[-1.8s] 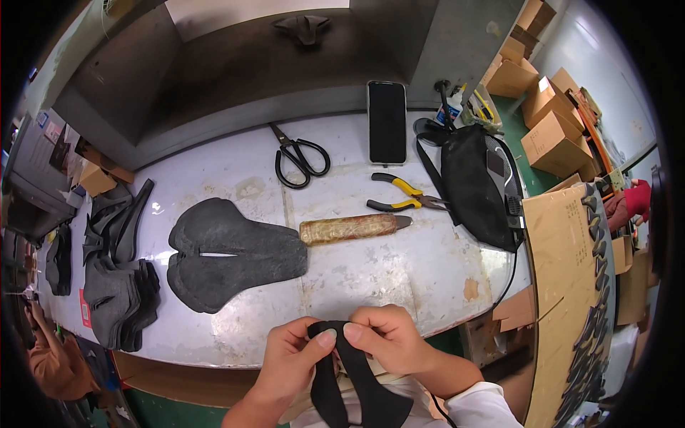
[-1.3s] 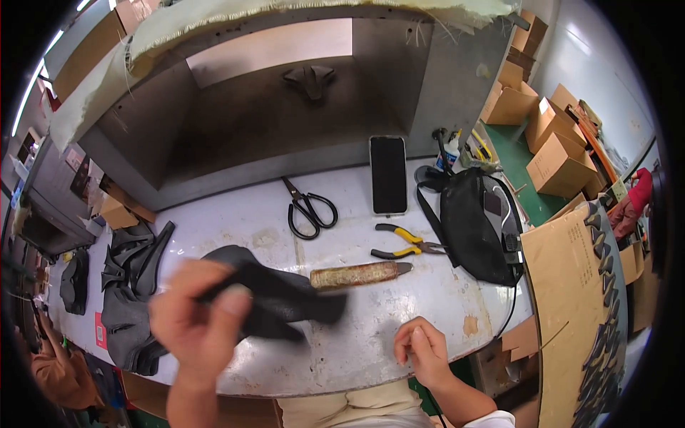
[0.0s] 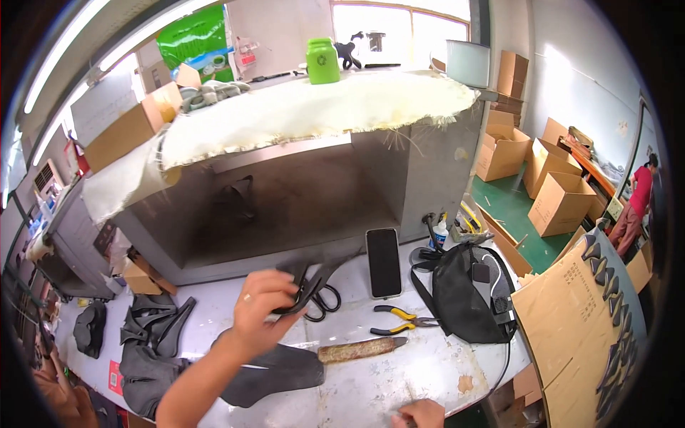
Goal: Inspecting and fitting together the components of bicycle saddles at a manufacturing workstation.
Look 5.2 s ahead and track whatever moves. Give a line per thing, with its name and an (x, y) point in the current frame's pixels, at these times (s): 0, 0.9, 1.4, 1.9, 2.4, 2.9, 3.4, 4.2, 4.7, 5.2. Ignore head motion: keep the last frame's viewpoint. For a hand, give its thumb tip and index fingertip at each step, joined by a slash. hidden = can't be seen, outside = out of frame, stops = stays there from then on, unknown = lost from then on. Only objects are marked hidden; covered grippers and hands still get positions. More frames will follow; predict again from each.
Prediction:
black saddle with cover: (308, 284) outside outside outside outside outside outside outside outside outside
left hand: (296, 308)/(285, 302) outside outside outside/(333, 427) outside/(331, 424) (308, 427)/(310, 419) outside/(293, 423) outside outside outside
right hand: (400, 415)/(407, 411) outside outside outside outside outside outside outside outside/(347, 427) outside/(343, 427)

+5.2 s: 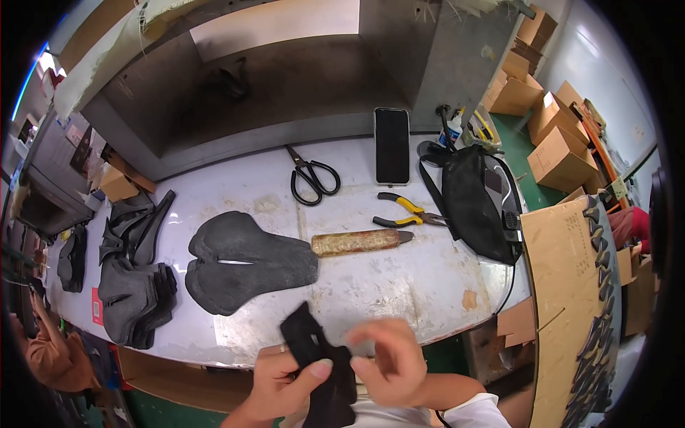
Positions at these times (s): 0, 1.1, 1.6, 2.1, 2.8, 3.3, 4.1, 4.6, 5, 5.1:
black saddle with cover: (323, 369) (312, 326) (279, 369) (287, 373) (304, 377) (324, 372) (312, 361) (327, 361) (339, 367) (343, 367)
left hand: (325, 365)/(327, 364) (348, 377)/(352, 371) (325, 368)/(319, 357) (335, 363)/(335, 353) (338, 358)/(346, 352) (337, 354)/(352, 353) (314, 343)/(340, 345) (302, 359)/(299, 352) (283, 352)/(285, 363) (273, 349)/(278, 360)
right hand: (350, 359)/(346, 339) (346, 340)/(328, 316) (354, 336)/(377, 288) (338, 374)/(337, 352) (347, 337)/(344, 367) (347, 338)/(354, 356) (356, 339)/(358, 361) (367, 351)/(370, 353) (381, 347)/(378, 335) (392, 343)/(388, 331)

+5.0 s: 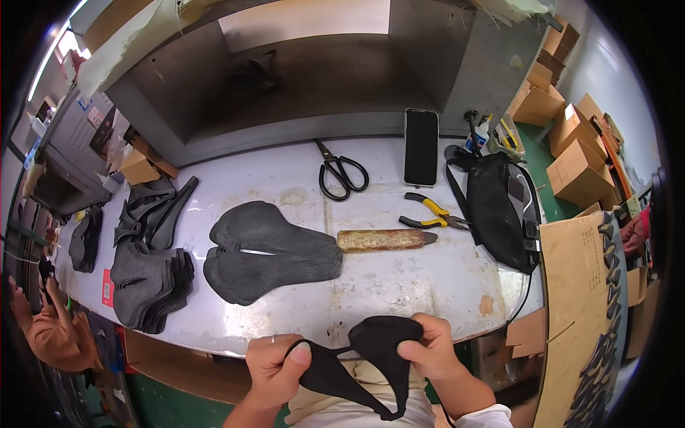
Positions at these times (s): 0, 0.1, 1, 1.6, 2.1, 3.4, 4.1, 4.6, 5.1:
black saddle with cover: (356, 364) (361, 364) (383, 349) (382, 343) (358, 385) (384, 340) (396, 338) (381, 314) (281, 288)
left hand: (303, 345)/(302, 357) (293, 341)/(296, 353) (352, 365)/(340, 363) (336, 347)/(340, 355) (334, 355)/(344, 366) (371, 342)/(362, 353) (364, 347)/(359, 359) (318, 331)/(345, 362) (294, 334)/(320, 327)
right hand: (399, 346)/(396, 334) (411, 343)/(407, 331) (358, 381)/(365, 334) (363, 375)/(355, 345) (362, 375)/(347, 332) (395, 333)/(413, 281) (434, 306)/(407, 283) (433, 349)/(397, 302) (350, 383)/(338, 362)

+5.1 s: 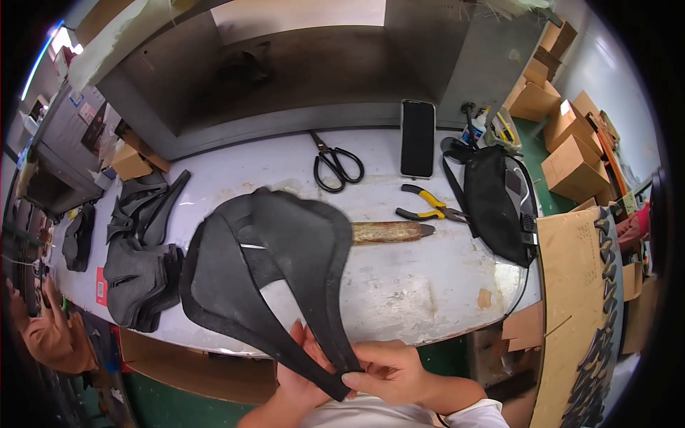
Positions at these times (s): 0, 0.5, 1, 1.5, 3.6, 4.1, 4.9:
black saddle with cover: (276, 280) (528, 352) (595, 352) (618, 318) hidden hidden hidden
black saddle cover sheet: (268, 243) (268, 243) hidden hidden (247, 233) (167, 236) (346, 382)
left hand: (290, 328)/(316, 320) (312, 319)/(328, 335) (317, 312)/(320, 323) (326, 315)/(323, 325) (302, 266)/(292, 256) (123, 237)/(130, 233) (332, 404)/(330, 390)
right hand: (349, 378)/(336, 356) (374, 368)/(369, 357) (580, 362)/(577, 360) (599, 337)/(588, 342) (350, 277)/(332, 260) (348, 276)/(328, 256) (348, 394)/(347, 382)

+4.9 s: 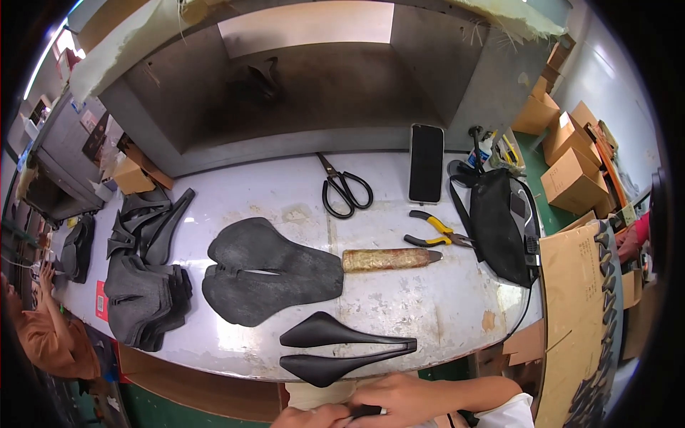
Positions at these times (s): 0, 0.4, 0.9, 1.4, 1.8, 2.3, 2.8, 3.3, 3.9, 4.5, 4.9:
black padded saddle shell: (340, 349) (340, 349) (342, 351) (345, 353) (346, 354) (366, 354) (394, 353) (441, 386) (474, 346) (482, 356) (466, 364)
black saddle cover sheet: (366, 411) (383, 387) (350, 350) (342, 351) (345, 343) (366, 375) (336, 349) (386, 400) (453, 410) (456, 406) (460, 395)
left hand: outside/(346, 416) (328, 405)/(321, 361) (320, 375)/(311, 334) (311, 371)/(302, 330) (306, 372)/(272, 336) (316, 384)/(307, 366) (396, 421)/(410, 413) (325, 385)/(328, 375) (361, 385)/(370, 379) (372, 392)/(374, 385) (372, 402)/(370, 397)
right hand: (362, 419)/(360, 407) (466, 417)/(465, 410) (418, 351)/(427, 355) (411, 351)/(420, 354) (411, 350)/(419, 340) (434, 318)/(373, 332) (409, 373)/(430, 342) (460, 374)/(467, 341) (422, 383)/(417, 367) (395, 399)/(393, 384) (400, 401)/(397, 393)

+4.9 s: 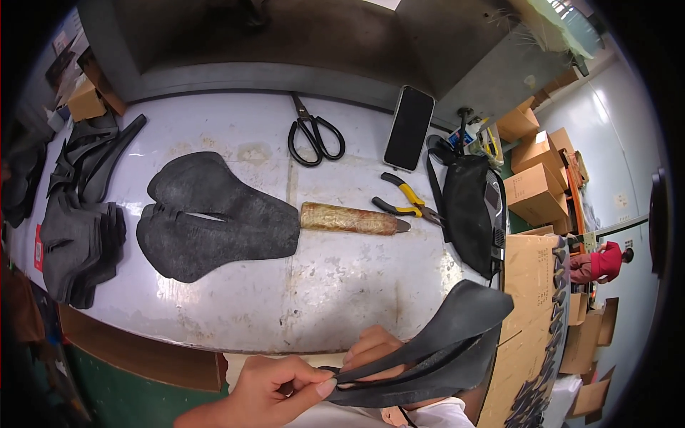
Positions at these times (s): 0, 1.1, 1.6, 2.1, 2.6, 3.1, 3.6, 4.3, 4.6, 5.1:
black padded saddle shell: (433, 351) (410, 337) (407, 324) (357, 328) (366, 338) (368, 330) (344, 366) (352, 375) (334, 376) (341, 388)
black saddle cover sheet: (428, 385) (423, 375) (419, 347) (381, 351) (384, 350) (388, 345) (371, 394) (380, 403) (340, 411) (339, 415)
left hand: (327, 387)/(326, 380) (313, 388)/(327, 363) (333, 397)/(346, 369) (326, 329)/(296, 272) (335, 330)/(318, 281) (342, 344)/(307, 292) (329, 374)/(332, 324) (326, 389)/(331, 329) (314, 383)/(330, 316) (336, 388)/(349, 354)
right hand: (358, 387)/(357, 378) (368, 360)/(357, 347) (365, 345)/(357, 349) (333, 375)/(325, 368) (354, 379)/(349, 367) (385, 391)/(375, 385) (356, 368)/(366, 356) (368, 376)/(370, 365) (354, 385)/(356, 362) (352, 399)/(372, 385)

